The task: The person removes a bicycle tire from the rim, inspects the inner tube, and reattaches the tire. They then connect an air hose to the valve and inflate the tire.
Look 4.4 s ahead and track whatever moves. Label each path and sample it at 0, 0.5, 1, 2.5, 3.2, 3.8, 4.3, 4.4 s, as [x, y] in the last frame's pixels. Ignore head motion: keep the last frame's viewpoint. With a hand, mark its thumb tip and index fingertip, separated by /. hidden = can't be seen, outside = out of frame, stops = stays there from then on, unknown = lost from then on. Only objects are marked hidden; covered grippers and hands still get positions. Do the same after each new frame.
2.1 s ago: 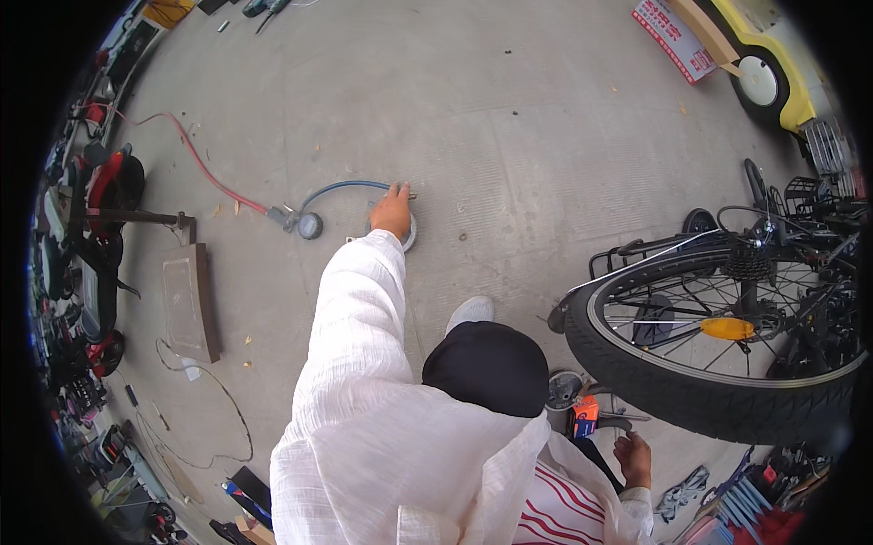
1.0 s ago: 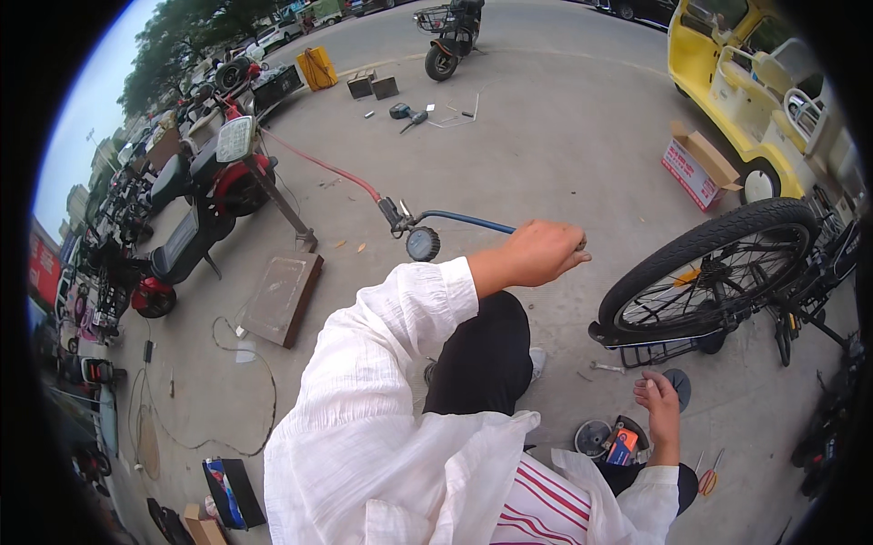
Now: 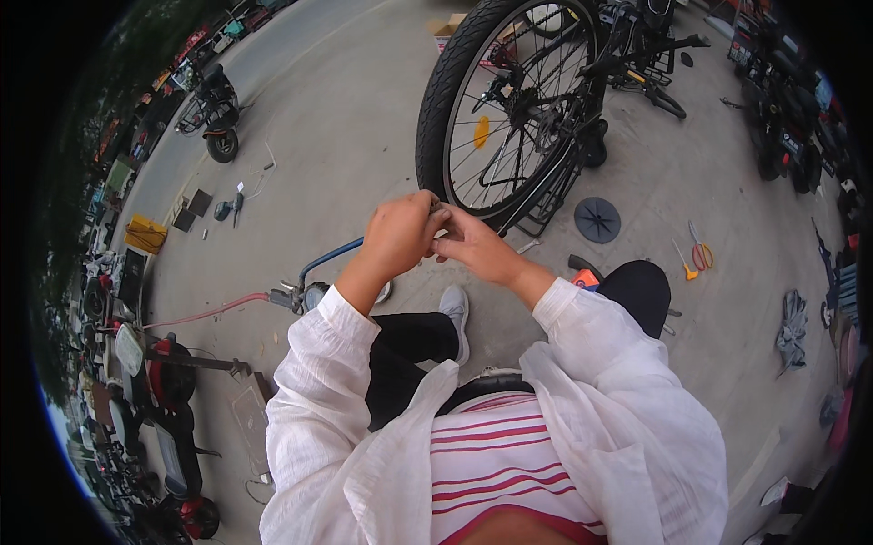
tire inflator with gauge and blue air hose: [311, 283] [334, 297] [327, 318] hidden hidden hidden hidden hidden
left hand: [444, 212]/[430, 211] [379, 219]/[368, 219] [356, 312]/[356, 312] [484, 162]/[481, 171] [485, 150]/[488, 171] [475, 145]/[479, 165] [468, 145]/[470, 167] [466, 144]/[468, 166]
right hand: [434, 246]/[424, 213] [490, 251]/[485, 249] [483, 378]/[487, 387] [562, 194]/[548, 203] [556, 190]/[539, 200] [549, 185]/[533, 193] [537, 187]/[522, 194] [536, 187]/[520, 195]

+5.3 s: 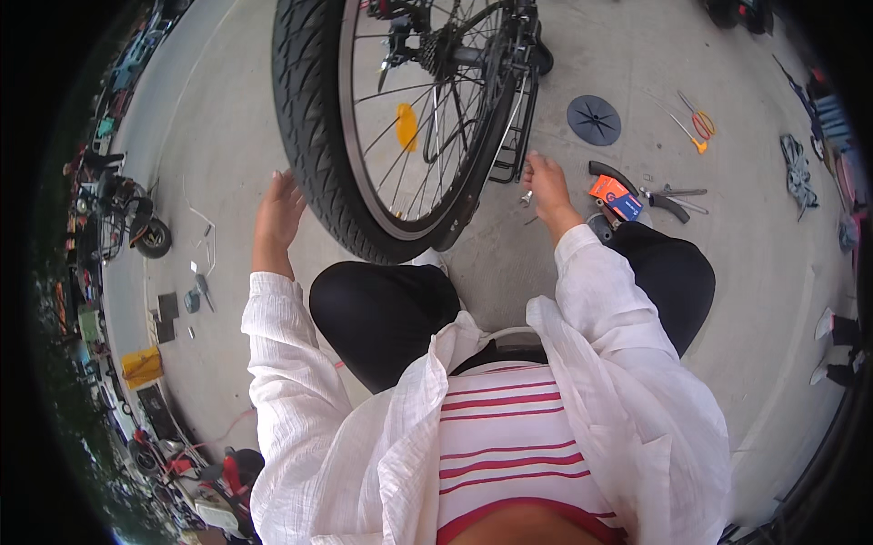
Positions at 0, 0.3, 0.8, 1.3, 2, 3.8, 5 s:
tire inflator with gauge and blue air hose: hidden [377, 340] [380, 330] [258, 330] [277, 274] [328, 217] [333, 206]
bicycle rear wheel with black tire and orange reflector: [406, 89] [406, 89] [406, 89] [406, 89] [406, 89] [353, 93] [350, 87]
left hand: [281, 172]/[300, 171] [328, 315]/[335, 315] [392, 316]/[389, 313] [260, 276]/[257, 267] [278, 211]/[275, 196] [345, 267]/[339, 259] [334, 272]/[331, 245]
right hand: [533, 151]/[523, 158] [565, 212]/[555, 217] [589, 222]/[581, 227] [417, 182]/[416, 192] [349, 211]/[359, 206] [358, 212]/[369, 215] [370, 216]/[361, 184]

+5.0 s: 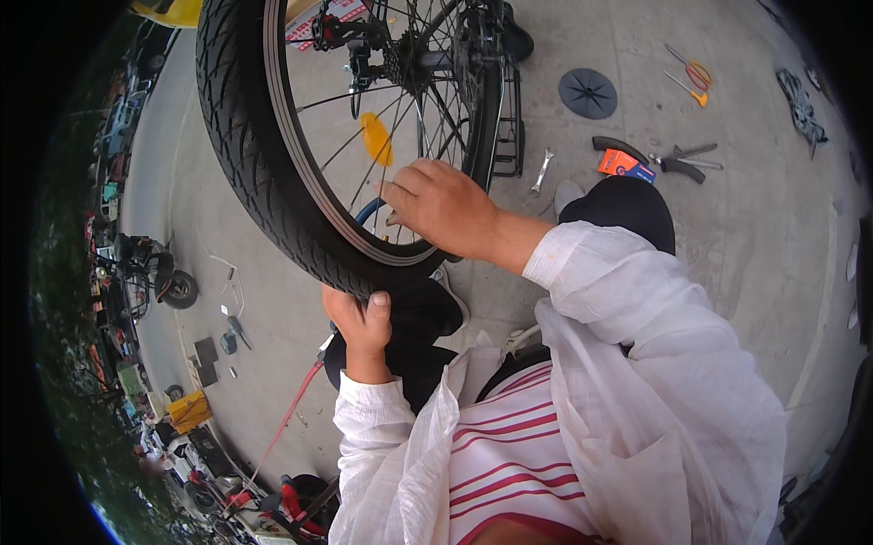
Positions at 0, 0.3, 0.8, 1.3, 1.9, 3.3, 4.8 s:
tire inflator with gauge and blue air hose: [364, 215] [306, 322] [328, 321] [270, 274] [258, 266] [307, 268] [334, 312]
left hand: [376, 281]/[365, 258] [331, 237]/[327, 220] [334, 260]/[360, 249] [260, 205]/[279, 191] [265, 212]/[284, 192] [300, 232]/[317, 226] [349, 228]/[358, 213]
right hand: [399, 221]/[385, 192] [386, 207]/[377, 195] [395, 176]/[390, 180] [396, 194]/[398, 207] [362, 219]/[381, 232] [384, 195]/[380, 170] [387, 236]/[361, 207]

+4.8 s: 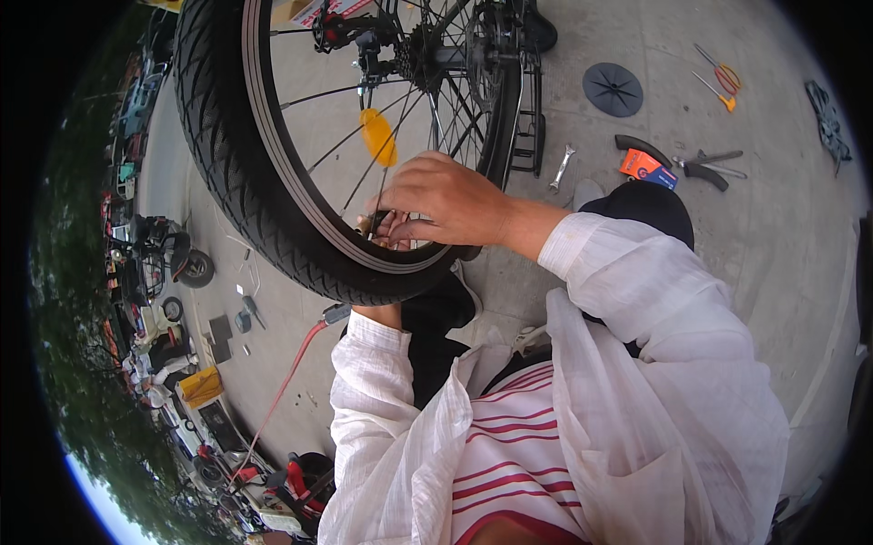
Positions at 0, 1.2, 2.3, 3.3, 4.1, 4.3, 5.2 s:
tire inflator with gauge and blue air hose: [345, 307] [345, 318] [391, 239] [398, 243] [413, 247] [419, 246] [365, 320]
bicycle rear wheel with black tire and orange reflector: [368, 89] [368, 89] [383, 75] [371, 74] [359, 94] [360, 99] [368, 133]
left hand: [364, 219]/[374, 203] [341, 261]/[359, 248] [386, 296]/[370, 283] [389, 288]/[376, 286] [417, 286]/[405, 281] [426, 285]/[411, 276] [438, 270]/[413, 260]
right hand: [401, 235]/[375, 205] [419, 209]/[393, 210] [418, 215]/[404, 217] [419, 234]/[408, 235] [437, 229]/[433, 229] [443, 236]/[433, 232] [436, 237]/[420, 229]

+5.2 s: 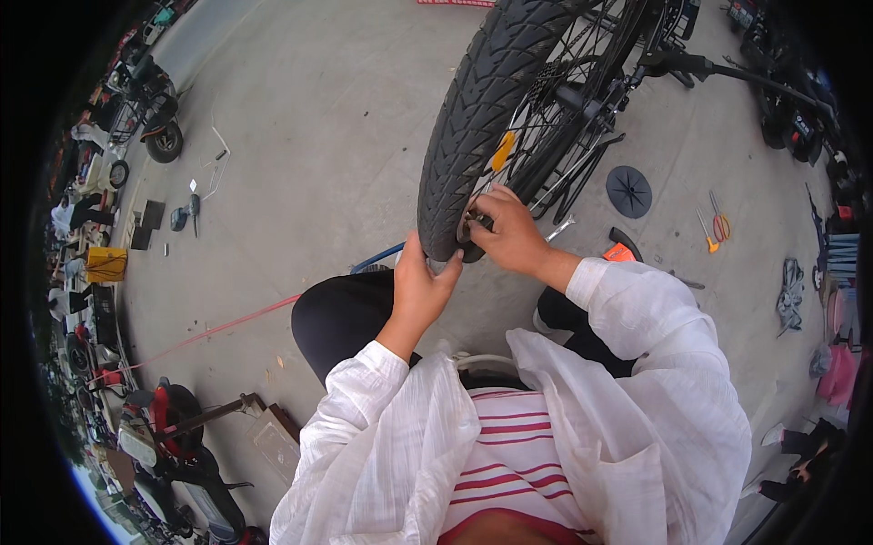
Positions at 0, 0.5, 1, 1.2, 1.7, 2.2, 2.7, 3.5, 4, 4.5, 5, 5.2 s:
tire inflator with gauge and blue air hose: [371, 264] [362, 268] [340, 264] [316, 282] [334, 257] [382, 204] [401, 101] stops
bicycle rear wheel with black tire and orange reflector: [518, 109] [526, 121] [526, 121] [526, 121] [526, 121] [526, 65] outside [598, 5] [618, 37] [590, 24] [581, 17] [552, 17]
left hand: [460, 254]/[440, 234] [459, 257]/[443, 231] [362, 236]/[343, 215] [295, 238]/[291, 237] [340, 251]/[334, 240] [382, 219]/[379, 218] [207, 236]/[223, 231] unknown
right hand: [474, 225]/[464, 211] [465, 211]/[458, 197] [473, 211]/[460, 204] [512, 222]/[498, 213] [577, 172]/[560, 167] unknown

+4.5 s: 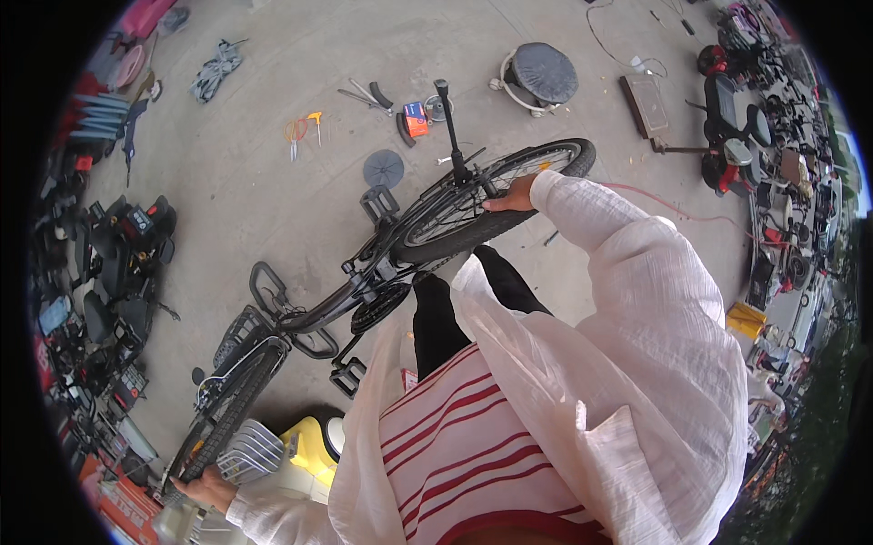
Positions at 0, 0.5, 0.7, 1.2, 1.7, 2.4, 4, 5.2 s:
bicycle rear wheel with black tire and orange reflector: [491, 202] [495, 206] [506, 211] [539, 227] [540, 230] [593, 230] [639, 206] [626, 192]
left hand: [172, 474]/[176, 455] [154, 466]/[161, 453] [146, 452]/[152, 438] [135, 455]/[145, 444] [124, 460]/[134, 446] [187, 503]/[185, 467] unknown
right hand: [482, 207]/[516, 197] [474, 219]/[514, 210] [484, 225]/[524, 217] [499, 254]/[551, 240] [567, 215]/[586, 198] [645, 350]/[636, 344] [668, 180]/[669, 152] [657, 170]/[651, 156]

